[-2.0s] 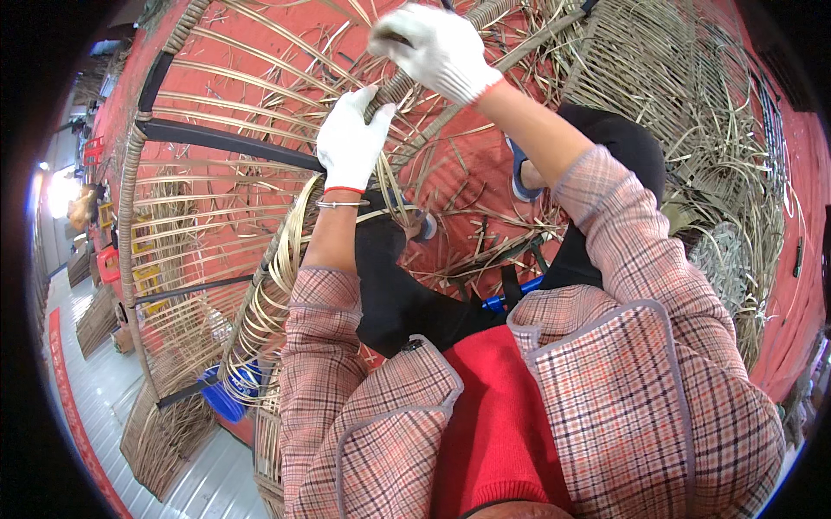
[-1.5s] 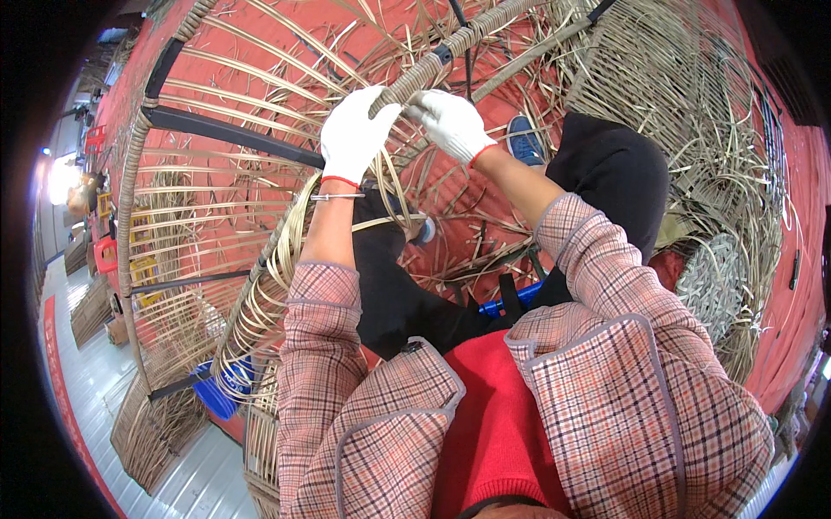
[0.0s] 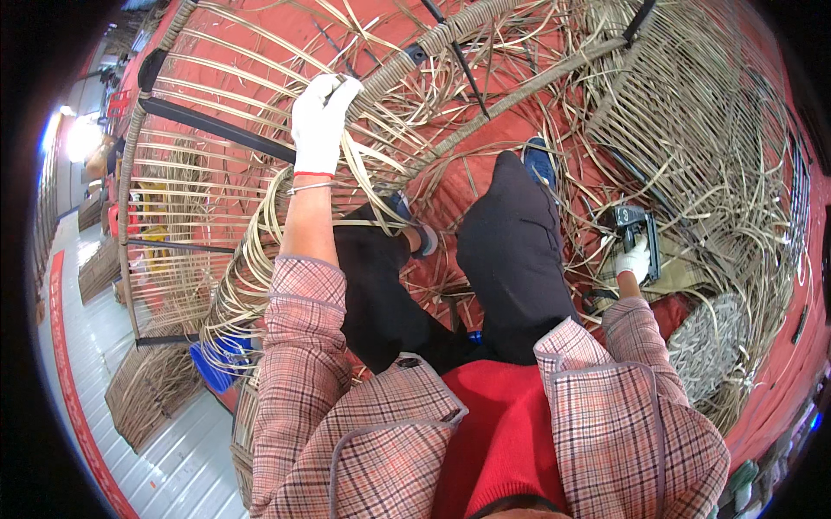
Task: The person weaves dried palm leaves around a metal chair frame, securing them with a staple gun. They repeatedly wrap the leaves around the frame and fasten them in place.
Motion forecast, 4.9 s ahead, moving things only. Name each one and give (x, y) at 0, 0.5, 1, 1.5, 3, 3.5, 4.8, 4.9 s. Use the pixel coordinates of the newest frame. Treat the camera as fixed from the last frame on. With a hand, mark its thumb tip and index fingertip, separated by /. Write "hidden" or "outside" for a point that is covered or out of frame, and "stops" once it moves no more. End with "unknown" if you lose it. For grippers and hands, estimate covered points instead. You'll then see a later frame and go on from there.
metal chair frame with woven strips: (279, 158) (279, 163) (285, 159) (290, 158) (304, 164) (315, 173) (288, 260) (283, 255)
gray staple gun: (634, 236) (616, 191) (454, 159) (428, 154) (612, 270) stops
long dried palm leaf strip: (364, 175) (371, 163) (373, 149) (380, 153) (404, 170) (212, 52) (221, 16) outside
left hand: (355, 87)/(354, 87) (354, 84)/(354, 84) (362, 79)/(356, 84) (366, 81)/(359, 81) (413, 121)/(393, 98) (422, 135)/(400, 107) (227, 58)/(200, 53) (228, 52)/(210, 53)
right hand: (624, 253)/(642, 234) (602, 226)/(612, 210) (471, 187)/(469, 139) (447, 184)/(445, 133) (577, 170)/(579, 152) (242, 76)/(252, 59) (193, 15)/outside outside

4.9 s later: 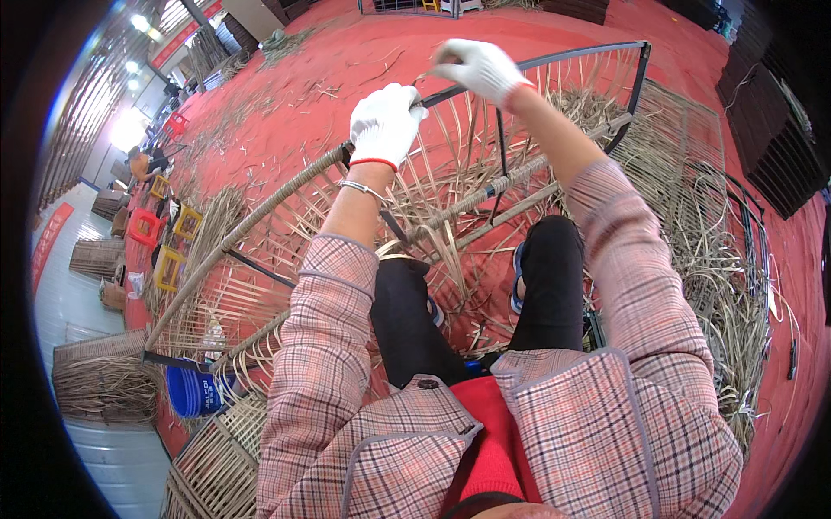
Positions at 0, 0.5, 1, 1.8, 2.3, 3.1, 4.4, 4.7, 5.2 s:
long dried palm leaf strip: (423, 77) (510, 63) (555, 68) (412, 83) (642, 159) (504, 46) (451, 120) (438, 85) (428, 76)
left hand: (426, 110)/(412, 106) (420, 110)/(412, 106) (416, 104)/(411, 120) (425, 117)/(420, 101) (426, 112)/(427, 96) (419, 113)/(422, 99) (423, 110)/(414, 103) (423, 124)/(421, 96) (418, 117)/(420, 96)
right hand: (438, 72)/(442, 67) (750, 162)/(754, 151) (421, 126)/(422, 116) (396, 78)/(416, 81) (686, 186)/(686, 183) (431, 139)/(426, 116) (508, 103)/(496, 138) (440, 45)/(430, 65) (408, 29)/(401, 41)

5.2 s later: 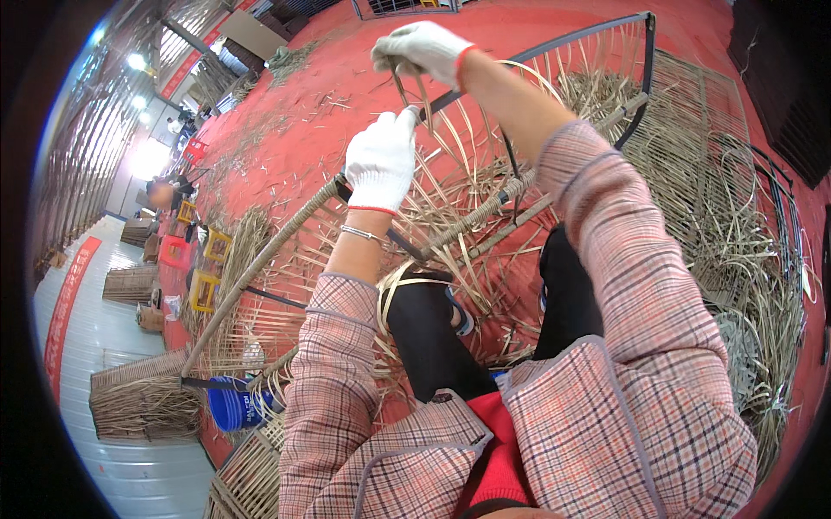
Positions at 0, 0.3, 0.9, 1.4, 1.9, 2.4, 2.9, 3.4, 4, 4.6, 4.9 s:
metal chair frame with woven strips: (400, 240) (403, 241) (401, 239) (397, 237) (401, 235) (401, 245) (400, 246) (399, 243) (395, 238) (382, 231) (404, 245)
long dried palm leaf strip: (413, 91) (489, 76) (435, 137) (439, 134) (438, 132) (420, 100) (424, 72) (454, 75) (487, 66) (448, 162) (451, 159)
left hand: (410, 136)/(409, 113) (409, 132)/(410, 112) (410, 136)/(411, 127) (416, 131)/(410, 118) (416, 133)/(411, 123) (420, 135)/(408, 117) (415, 133)/(419, 112) (416, 131)/(419, 108) (415, 132)/(418, 114) (451, 216)/(441, 195) (463, 197)/(457, 188)
right hand: (381, 46)/(377, 59) (668, 92)/(672, 112) (470, 180)/(461, 154) (452, 159)/(451, 156) (445, 153)/(452, 164) (397, 68)/(398, 80) (454, 43)/(457, 52) (741, 109)/(748, 93) (429, 132)/(424, 135) (467, 197)/(468, 198) (470, 211)/(474, 214)

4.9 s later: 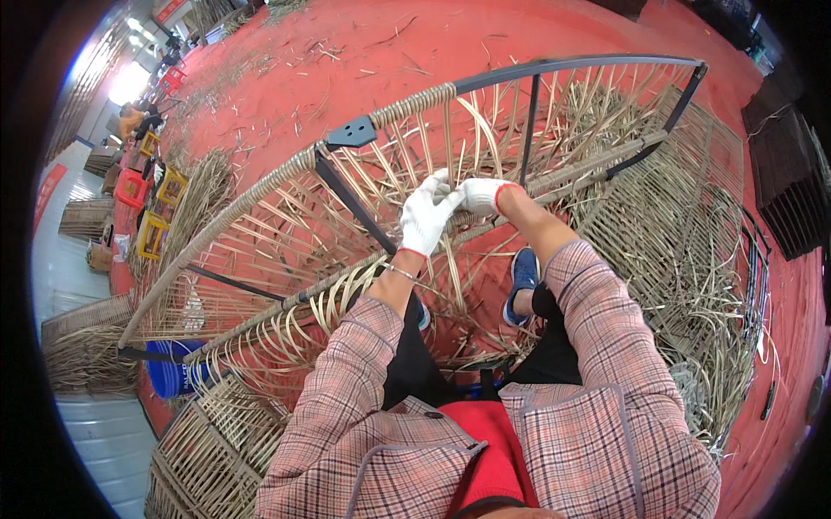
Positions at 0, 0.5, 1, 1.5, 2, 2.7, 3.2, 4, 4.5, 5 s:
metal chair frame with woven strips: (377, 234) (371, 233) (363, 236) (371, 230) (377, 210) (371, 219) stops
long dried palm leaf strip: (449, 145) (448, 159) (435, 162) (373, 185) (354, 171) (409, 173) (407, 173) (448, 257) (446, 259) (454, 265)
left hand: (456, 193)/(449, 181) (457, 200)/(449, 200) (466, 209)/(456, 199) (463, 224)/(457, 199) (460, 212)/(458, 192) (462, 210)/(458, 194) (459, 216)/(446, 184) (456, 197)/(459, 195) (463, 203)/(456, 195) (457, 210)/(457, 188)
right hand: (456, 207)/(458, 210) (478, 215)/(477, 209) (463, 237)/(467, 240) (448, 240)/(447, 240) (451, 256)/(454, 258) (461, 259)/(463, 257) (459, 264)/(462, 265) (465, 193)/(466, 192) (461, 184)/(458, 183) (453, 188)/(459, 181)

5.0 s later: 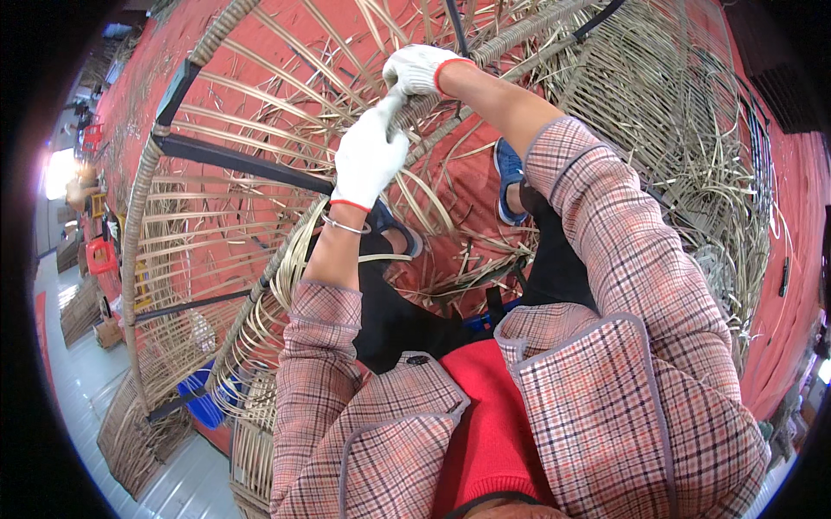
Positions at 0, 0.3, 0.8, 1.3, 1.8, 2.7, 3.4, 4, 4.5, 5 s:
metal chair frame with woven strips: (301, 178) (301, 178) (299, 179) (302, 177) (291, 174) (287, 170) (293, 170) (299, 171) (298, 171) (312, 184)
gray staple gun: hidden hidden hidden hidden (591, 252) (569, 223) (462, 163) (454, 152) (458, 151) (563, 196)
long dried palm leaf strip: (422, 192) (401, 83) (434, 177) (405, 192) (428, 151) (410, 150) (395, 141) (400, 142) (402, 144) (423, 163)
left hand: (402, 127)/(394, 100) (409, 122)/(399, 103) (404, 125)/(403, 108) (404, 118)/(397, 96) (392, 95)/(383, 91) (369, 78)/(375, 80) (386, 75)/(389, 85) (387, 75)/(391, 85) (388, 77)/(392, 86) (380, 78)/(390, 77)
right hand: (391, 99)/(396, 89) (397, 66)/(408, 56) (416, 127)/(419, 123) (406, 114)/(404, 120) (593, 140)/(593, 145) (570, 249)/(585, 228) (472, 187)/(469, 142) (458, 173)/(462, 140) (470, 156)/(458, 141) (567, 213)/(578, 195)

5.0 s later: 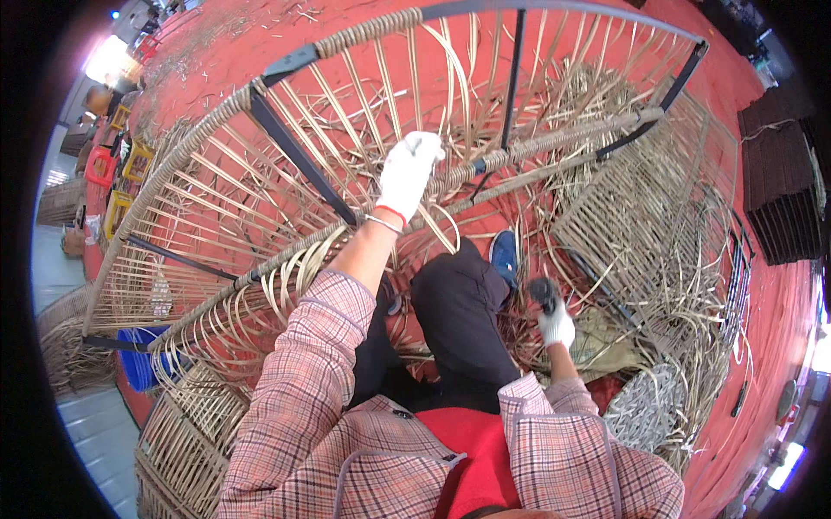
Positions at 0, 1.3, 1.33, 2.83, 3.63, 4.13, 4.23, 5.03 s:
metal chair frame with woven strips: (338, 205) (324, 202) (320, 196) (347, 237) (362, 251) (348, 239) stops
gray staple gun: (543, 295) hidden hidden hidden hidden (575, 395) (575, 395) hidden
long dried palm leaf strip: (438, 227) (451, 39) (475, 56) (442, 76) (443, 33) (547, 26) (563, 30) (525, 41)
left hand: (432, 141)/(438, 144) (476, 121)/(473, 91) (470, 96)/(466, 63) (424, 30)/(418, 41) (447, 57)/(438, 31) (446, 60)/(436, 36) (441, 51)/(436, 35) (435, 44)/(424, 31)
right hand: (541, 311)/(555, 298) (424, 25)/(444, 28) (423, 23)/(443, 26) (450, 92)/(450, 87) (429, 9)/(452, 8) (699, 201)/(694, 198) (712, 214)/(708, 214) (443, 92)/(458, 93)

